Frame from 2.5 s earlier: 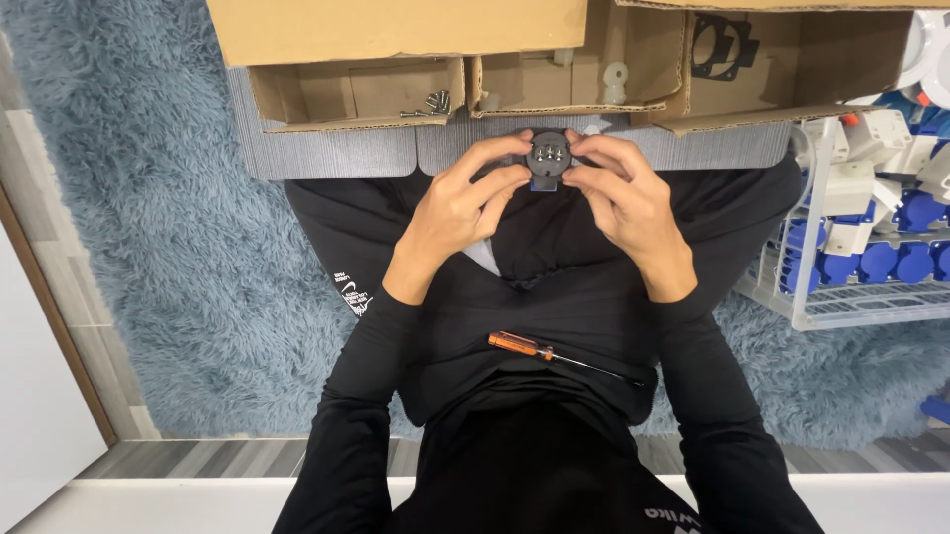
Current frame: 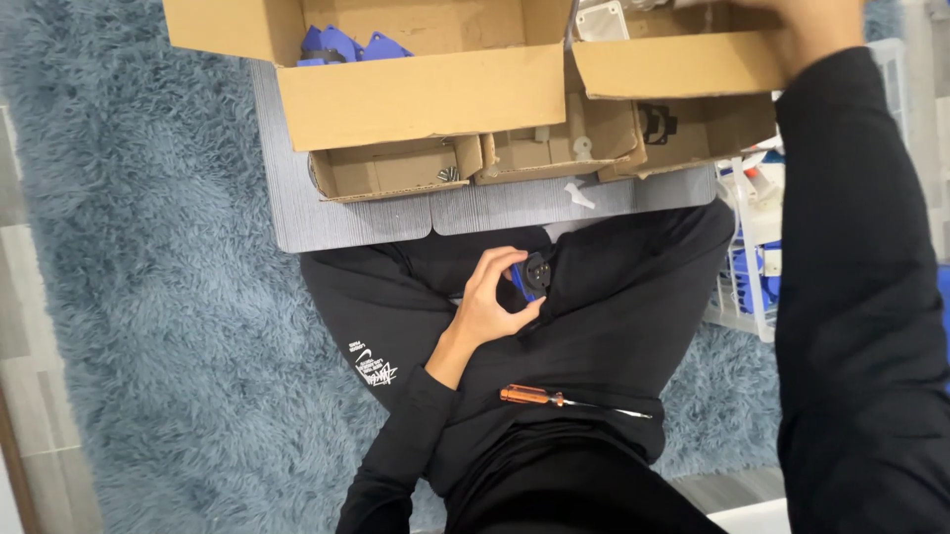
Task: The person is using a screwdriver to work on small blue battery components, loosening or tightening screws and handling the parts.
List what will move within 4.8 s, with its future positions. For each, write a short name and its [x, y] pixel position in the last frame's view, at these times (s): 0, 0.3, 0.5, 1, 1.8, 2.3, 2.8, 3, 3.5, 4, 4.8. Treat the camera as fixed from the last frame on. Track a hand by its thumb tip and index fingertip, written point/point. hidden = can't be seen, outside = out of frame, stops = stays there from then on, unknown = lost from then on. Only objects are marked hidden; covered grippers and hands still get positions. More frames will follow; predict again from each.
blue socket cover with black insert: [531, 276] [521, 274] [509, 285] [517, 286] [570, 279] [562, 295] [548, 292] [542, 297] [499, 278] [478, 276] [474, 278]
white socket housing box: hidden [788, 44] [759, 196] [587, 257] [573, 244] [560, 262] [545, 262] [539, 265] [531, 264] [517, 270] [512, 271]
small white round grommet: [542, 133] [542, 133] [542, 133] [542, 133] [542, 133] [542, 133] [542, 133] [542, 133] hidden hidden [624, 200]
left hand: [542, 294]/[525, 254] [531, 301]/[513, 246] [514, 318]/[489, 257] [552, 315]/[500, 249] [606, 289]/[548, 252] [588, 318]/[556, 242] [577, 307]/[541, 253] [565, 309]/[528, 255] [508, 280]/[505, 241] [472, 266]/[500, 238] [472, 272]/[494, 241]

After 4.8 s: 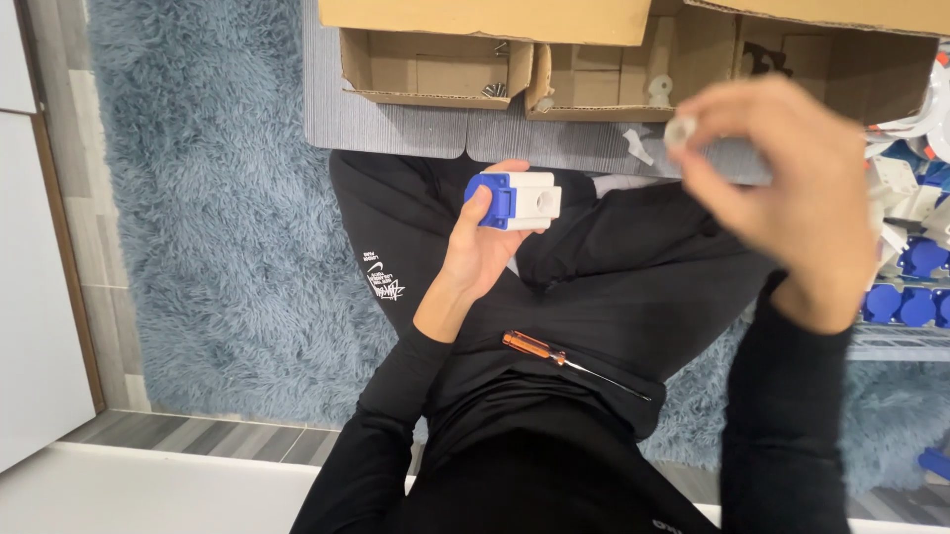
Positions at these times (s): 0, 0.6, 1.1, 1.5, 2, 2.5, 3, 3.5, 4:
blue socket cover with black insert: [490, 200] [516, 213] [524, 227] [534, 260] [579, 298] [566, 313] [527, 313] [540, 168] [559, 122]
white socket housing box: [533, 200] [549, 197] [550, 202] [546, 228] [571, 254] [560, 271] [550, 279] [528, 177] [548, 136]
small white round grommet: [680, 132] [576, 209] [578, 219] [576, 236] hidden hidden hidden hidden hidden
orange-handled screwdriver: [554, 355] [554, 355] [554, 355] [554, 355] [554, 355] [554, 355] [554, 355] [554, 355] [528, 332]
left hand: [487, 192]/[522, 164] [529, 217]/[531, 166] [550, 237]/[534, 175] [567, 272]/[542, 210] [601, 305]/[572, 239] [591, 317]/[558, 254] [542, 328]/[528, 260] [548, 204]/[528, 141] [568, 165]/[525, 94]
right hand: [675, 147]/[689, 140] [583, 223]/[579, 212] [577, 229]/[579, 217] [570, 246]/[576, 235] [611, 231]/[581, 263] [539, 175]/[541, 187] [532, 224]/[547, 221] [533, 231]/[559, 236] [550, 335]/[556, 331]

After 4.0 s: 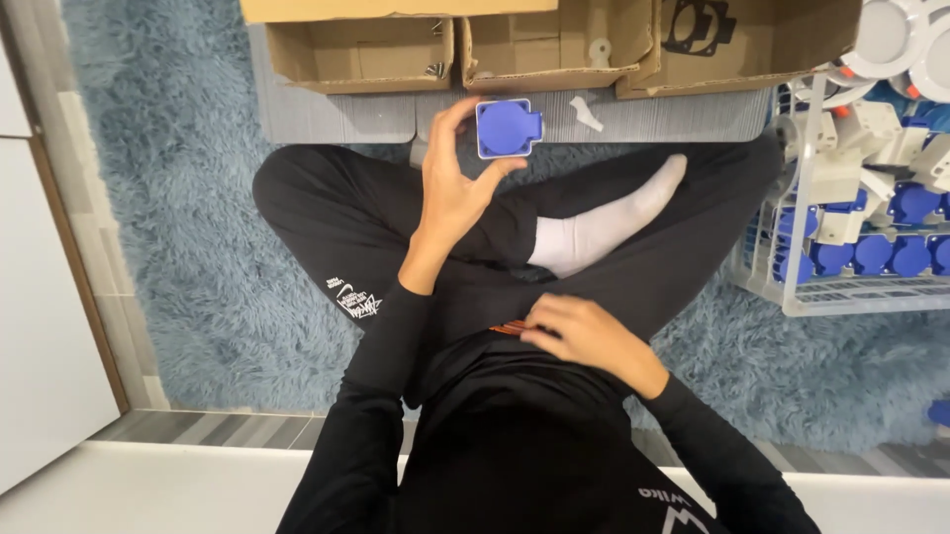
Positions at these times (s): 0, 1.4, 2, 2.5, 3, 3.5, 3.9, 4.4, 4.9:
orange-handled screwdriver: [514, 328] [747, 246] [594, 148] [638, 112] [594, 67] [628, 99] [654, 114] [684, 108] [714, 105]
small metal screw: hidden hidden hidden [412, 77] [379, 63] [398, 127] [427, 145] [456, 149] [499, 163]
left hand: [527, 166]/[477, 101] [596, 255]/[589, 218] [598, 260]/[593, 240] [605, 249]/[596, 193] [535, 251]/[531, 219] [424, 158]/[387, 102] [441, 152]/[433, 133] [458, 156]/[453, 138] [502, 171]/[500, 155]
right hand: [528, 331]/[533, 327] [760, 214]/[759, 213] [543, 100]/[568, 69] [670, 87]/[648, 77] [643, 60]/[677, 37] [721, 107]/[753, 68] [753, 116]/[779, 77] [721, 103]/[836, 20] [757, 104]/[819, 27]

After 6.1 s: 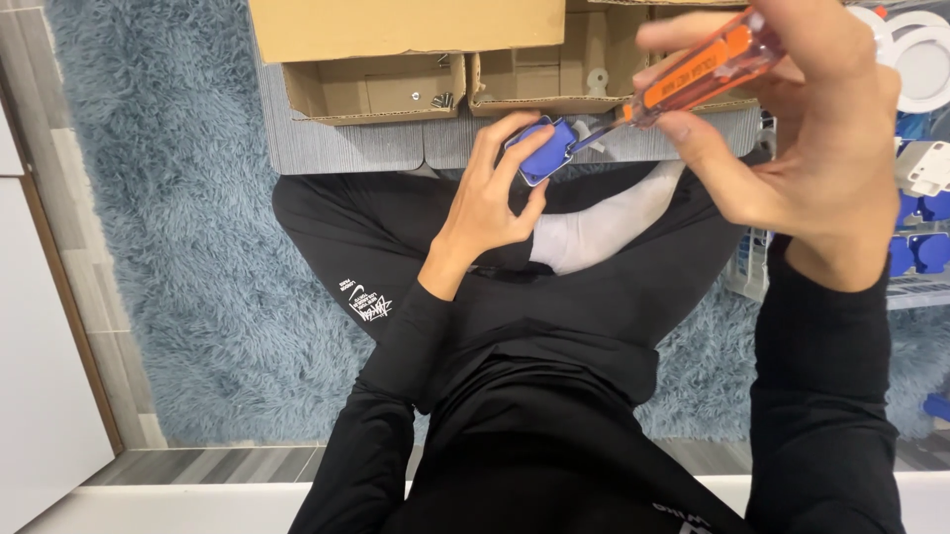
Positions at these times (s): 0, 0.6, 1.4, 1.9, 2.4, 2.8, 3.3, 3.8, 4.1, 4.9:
orange-handled screwdriver: [671, 92] [675, 98] [680, 111] [676, 109] [677, 121] [681, 114] [672, 113] [676, 111] [665, 108] [666, 126]
small metal screw: [570, 150] [579, 153] [582, 156] [581, 154] [585, 154] [589, 155] [591, 154] [593, 153] [587, 156] [585, 154]
right hand: [658, 118]/outside [583, 144]/[697, 4] [587, 115]/[712, 24] [668, 136]/[707, 7] [563, 164]/[697, 40] [681, 151]/[702, 24] [571, 105]/[679, 37] [657, 151]/[688, 16] [601, 110]/[663, 32] [637, 147]/[661, 50]

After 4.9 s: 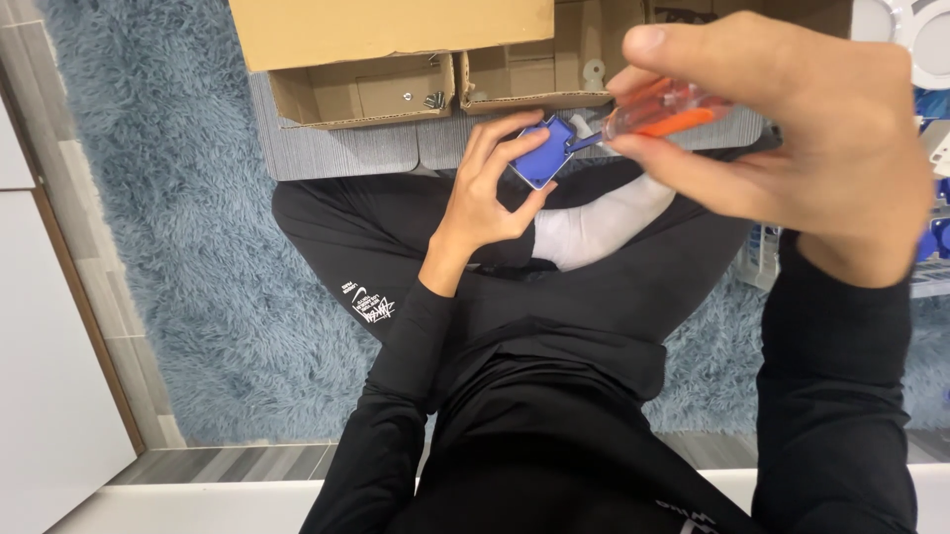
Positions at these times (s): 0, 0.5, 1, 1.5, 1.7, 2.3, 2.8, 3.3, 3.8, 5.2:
blue socket cover with black insert: [542, 153] [539, 156] [543, 154] [544, 151] [540, 150] [539, 157] [538, 160] [528, 150] stops
white socket housing box: [536, 168] [535, 170] [537, 169] [539, 166] [536, 165] [535, 170] [524, 166] [514, 149] [504, 152] [504, 152]
orange-handled screwdriver: [650, 117] [652, 117] [632, 125] [643, 107] [643, 103] [632, 120] [485, 98] [470, 86] [517, 106] [672, 178]
small metal screw: hidden hidden hidden hidden hidden hidden hidden hidden [354, 78] [463, 212]
left hand: [548, 183]/[546, 134] [546, 183]/[542, 136] [547, 185]/[546, 134] [559, 189]/[546, 136] [561, 188]/[543, 134] [568, 199]/[545, 144] [540, 199]/[544, 155] [565, 184]/[542, 153] [533, 205]/[495, 181] [473, 221]/[467, 198]
right hand: [624, 139]/[640, 38] [534, 125]/[654, 40] [630, 141]/[620, 57] [594, 113]/[674, 28] [606, 105]/[691, 21] [691, 121]/[723, 69] [507, 112]/[521, 76] [474, 98]/[464, 60] [567, 103]/[603, 97] [749, 182]/[863, 111]

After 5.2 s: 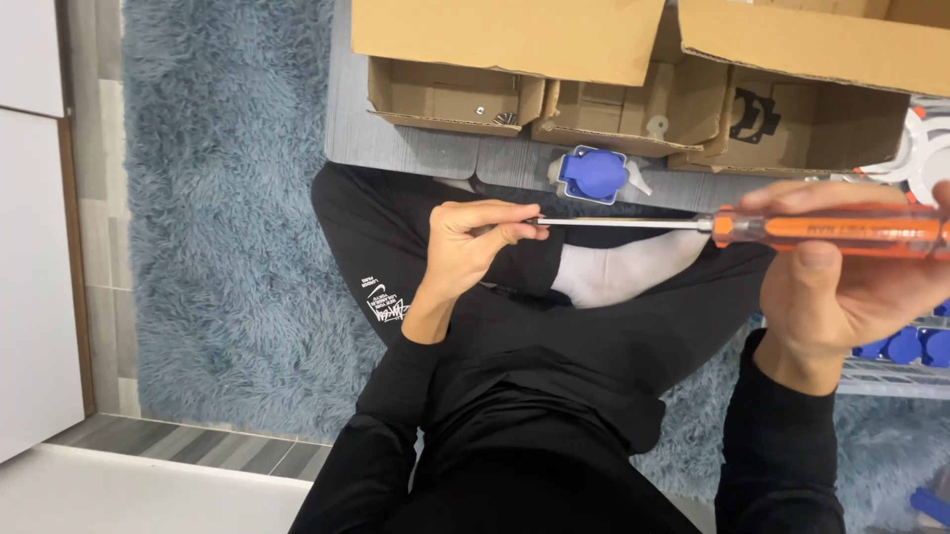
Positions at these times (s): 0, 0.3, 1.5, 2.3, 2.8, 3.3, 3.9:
white socket housing box: [567, 175] [567, 175] [594, 191] stops
orange-handled screwdriver: [742, 227] [770, 226] [755, 102] [739, 89] [735, 99] [738, 94] [753, 103]
small metal screw: [531, 221] [575, 225] [650, 156] [651, 155] [650, 155] [651, 156] [658, 152]
left hand: [530, 233]/[531, 210] [570, 244]/[573, 216] [616, 199]/[593, 163] stops
right hand: [811, 245]/[943, 199] [828, 237]/[880, 183] [703, 105]/[813, 16] [688, 109]/[774, 23] [635, 113]/[749, 9] [691, 107]/[763, 27] [754, 140]/[792, 30]

